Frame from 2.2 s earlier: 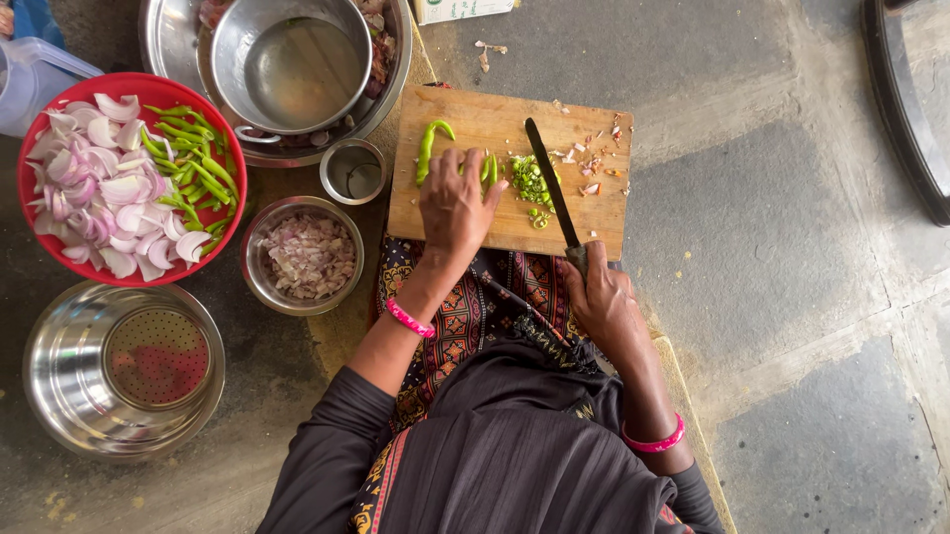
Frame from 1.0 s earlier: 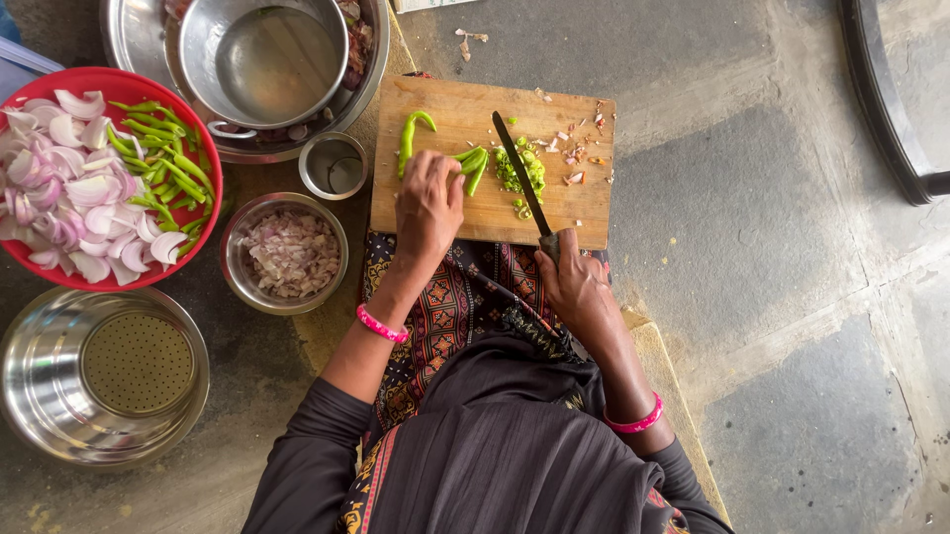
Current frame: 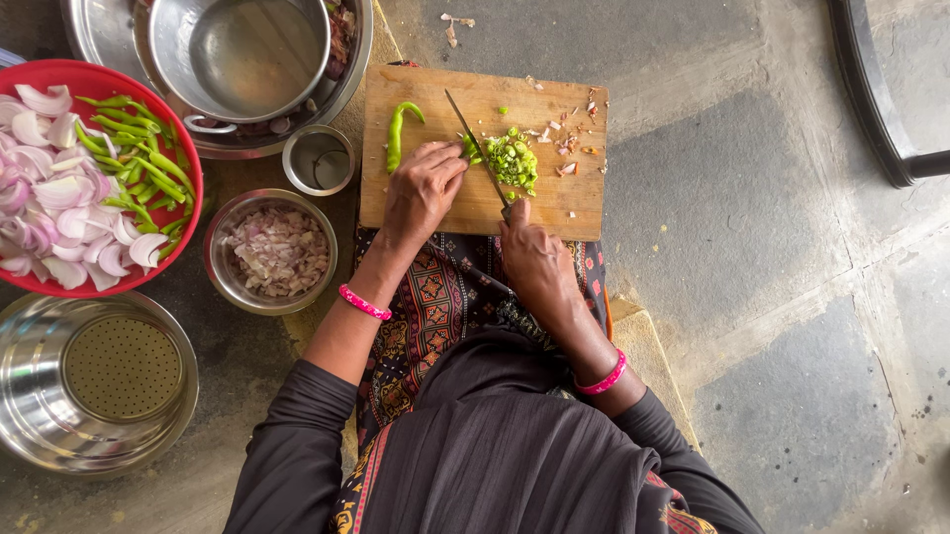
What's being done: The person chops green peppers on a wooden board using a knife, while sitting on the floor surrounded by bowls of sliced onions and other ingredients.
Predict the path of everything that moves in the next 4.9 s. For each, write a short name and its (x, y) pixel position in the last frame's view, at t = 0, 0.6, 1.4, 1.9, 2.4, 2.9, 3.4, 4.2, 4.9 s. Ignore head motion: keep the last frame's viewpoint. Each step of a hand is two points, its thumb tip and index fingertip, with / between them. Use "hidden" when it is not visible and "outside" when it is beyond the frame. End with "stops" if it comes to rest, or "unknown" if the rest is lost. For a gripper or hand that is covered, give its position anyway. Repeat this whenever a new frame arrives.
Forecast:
black kitchen knife: (481, 156) (508, 183) (505, 205) (478, 155) (499, 178) (480, 167) (508, 194) (492, 194) (503, 182)
right hand: (502, 223)/(522, 210) (524, 258)/(542, 259) (525, 274)/(543, 272) (493, 223)/(510, 224) (517, 254)/(535, 246) (494, 232)/(512, 230) (522, 271)/(536, 269) (510, 258)/(530, 258) (517, 253)/(537, 251)

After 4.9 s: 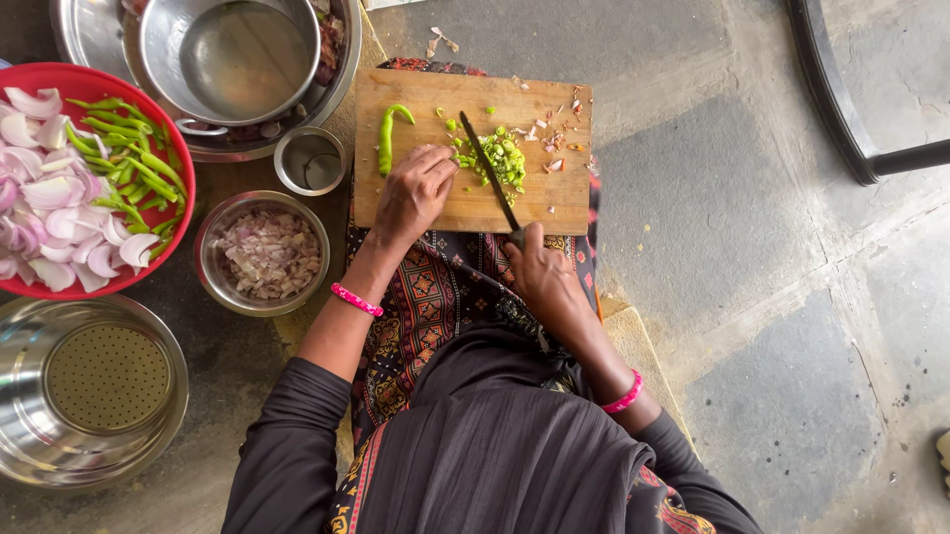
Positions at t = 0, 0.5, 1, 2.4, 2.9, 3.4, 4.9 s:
black kitchen knife: (493, 179) (472, 172) (496, 183) (488, 180) (468, 165) (493, 183) (494, 194)
right hand: (509, 248)/(529, 246) (488, 238)/(509, 238) (514, 258)/(532, 254) (509, 252)/(527, 250) (485, 232)/(503, 228) (511, 260)/(528, 253) (511, 254)/(531, 252)

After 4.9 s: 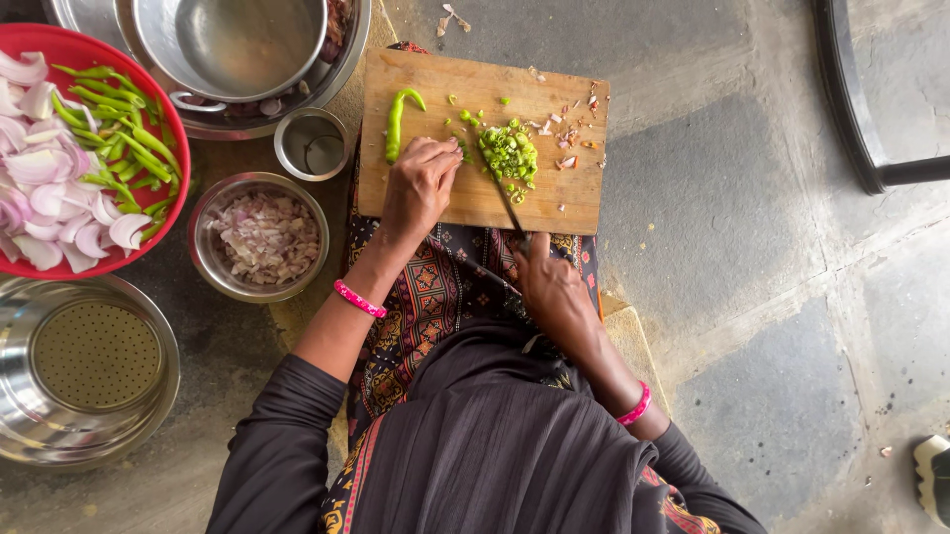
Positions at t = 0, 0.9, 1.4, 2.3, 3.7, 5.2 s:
black kitchen knife: (502, 193) (482, 177) (463, 153) (459, 154) (463, 178) (469, 178)
left hand: (456, 162)/(459, 152) (447, 162)/(453, 147) (451, 163)/(453, 155) (450, 168)/(453, 159) (448, 165)/(451, 159) (443, 166)/(444, 165)
right hand: (516, 255)/(537, 253) (504, 254)/(523, 253) (478, 224)/(498, 221) (475, 223)/(496, 223) (476, 245)/(496, 240) (490, 249)/(510, 248)

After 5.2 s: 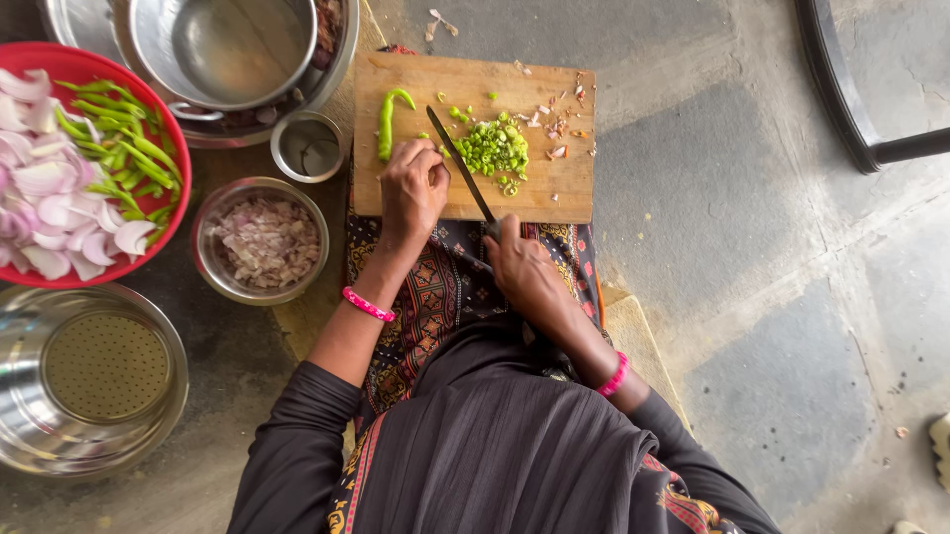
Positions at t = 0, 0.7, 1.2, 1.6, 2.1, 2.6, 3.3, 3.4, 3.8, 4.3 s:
black kitchen knife: (463, 171) (473, 199) (471, 160) (463, 157) (447, 152) (446, 151) (468, 193) (475, 193) (446, 184) (464, 154)
bunch of green chilies: (444, 151) (443, 147) (426, 137) (428, 147) (438, 149) (442, 148) (442, 147) (443, 147) hidden hidden
long curved green chili: (386, 119) (386, 119) (386, 119) (386, 119) (386, 119) (386, 119) (386, 119) (386, 119) (394, 107) (428, 138)
left hand: (437, 160)/(437, 158) (439, 160)/(436, 157) (440, 155)/(425, 124) (434, 156)/(428, 133) (431, 152)/(431, 142) (434, 150)/(436, 146) (435, 148)/(431, 145) (429, 147)/(428, 142) (386, 123)/(381, 106) (433, 148)/(420, 129)
right hand: (487, 240)/(507, 238) (496, 261)/(514, 261) (493, 237)/(513, 231) (490, 233)/(509, 227) (461, 221)/(480, 229) (460, 223)/(480, 226) (490, 260)/(507, 262) (497, 268)/(517, 267) (474, 252)/(494, 247) (482, 226)/(499, 225)

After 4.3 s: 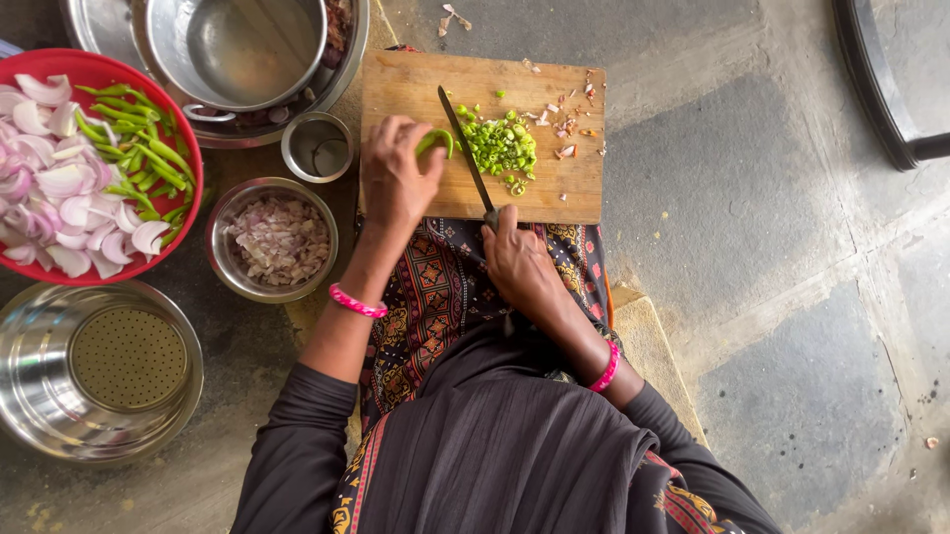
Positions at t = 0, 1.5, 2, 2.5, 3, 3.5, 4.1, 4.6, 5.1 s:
black kitchen knife: (468, 156) (448, 148) (444, 146) (459, 175) (445, 163) (480, 152) (460, 146) (461, 152) (485, 176)
long curved green chili: (433, 139) (439, 142) (438, 146) (435, 151) (439, 150) (440, 156) stops
left hand: (438, 150)/(425, 131) (433, 151)/(435, 140) (433, 155)/(432, 153) (429, 153)/(426, 147) (432, 156)/(428, 157) (450, 157)/(450, 126) (449, 154)/(448, 147) stops
right hand: (485, 228)/(503, 226) (468, 220)/(488, 216) (469, 215)/(487, 213) (487, 241)/(506, 238) (469, 229)/(488, 227) (496, 232)/(513, 228) (474, 217)/(494, 215) (475, 223)/(496, 224) (507, 250)/(526, 248)

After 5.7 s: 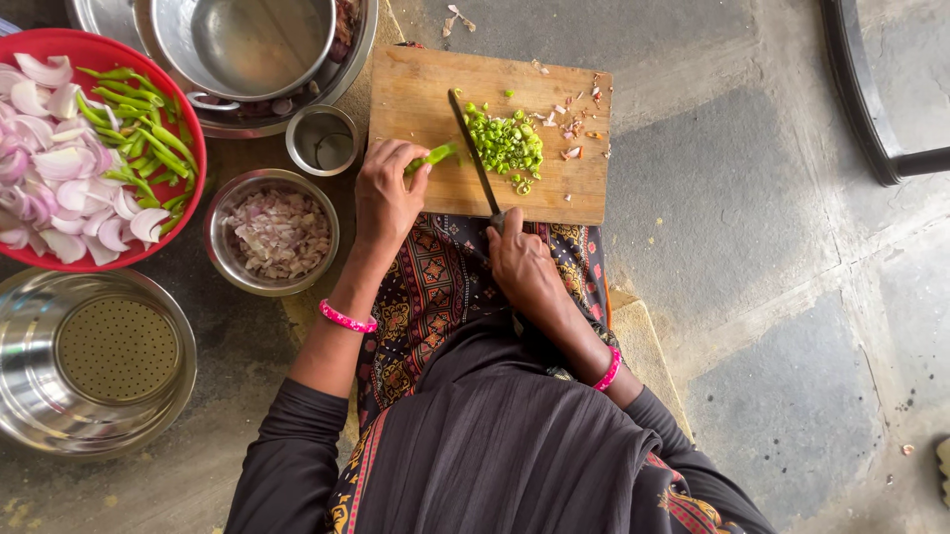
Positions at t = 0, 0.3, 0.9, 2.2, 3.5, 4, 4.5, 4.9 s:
black kitchen knife: (477, 160) (461, 142) (477, 168) (476, 148) (464, 150) (477, 180) (450, 156) (472, 156)
long curved green chili: (430, 157) (447, 154) (441, 152) (443, 146) stops
left hand: (427, 166)/(422, 155) (438, 164)/(436, 151) (435, 162)/(431, 146) (439, 158)/(436, 144) (442, 153)/(440, 151) (443, 149)/(443, 143) (438, 151)/(435, 152) (431, 162)/(441, 148)
right hand: (489, 230)/(508, 229) (478, 211)/(499, 206) (499, 233)/(516, 229) (489, 221)/(507, 219) (488, 219)/(507, 217) (501, 243)/(521, 240) (477, 221)/(496, 219) (497, 225)/(519, 219)

